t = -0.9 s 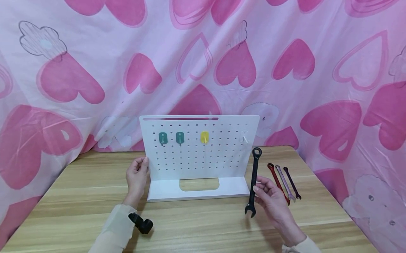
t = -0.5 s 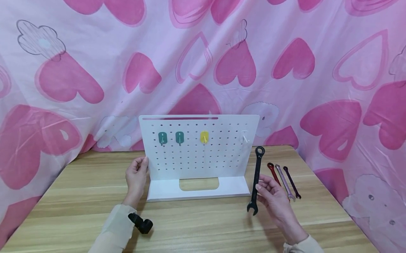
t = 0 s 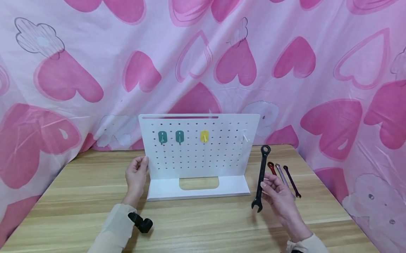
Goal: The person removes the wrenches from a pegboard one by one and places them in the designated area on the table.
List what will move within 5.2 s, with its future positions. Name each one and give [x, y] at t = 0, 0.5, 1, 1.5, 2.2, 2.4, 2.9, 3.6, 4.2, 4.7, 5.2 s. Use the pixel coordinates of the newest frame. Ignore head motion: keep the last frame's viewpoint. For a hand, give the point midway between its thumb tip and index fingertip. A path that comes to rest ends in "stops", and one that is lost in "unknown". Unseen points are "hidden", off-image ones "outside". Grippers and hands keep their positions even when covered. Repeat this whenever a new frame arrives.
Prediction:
large black wrench: [261, 178] [267, 177] [272, 176] [277, 176] [285, 177] [288, 177] [294, 178] [300, 180] [305, 182] stops
right hand: [263, 180] [268, 179] [274, 179] [279, 178] [288, 178] [291, 178] [297, 179] [305, 182] [308, 184] unknown

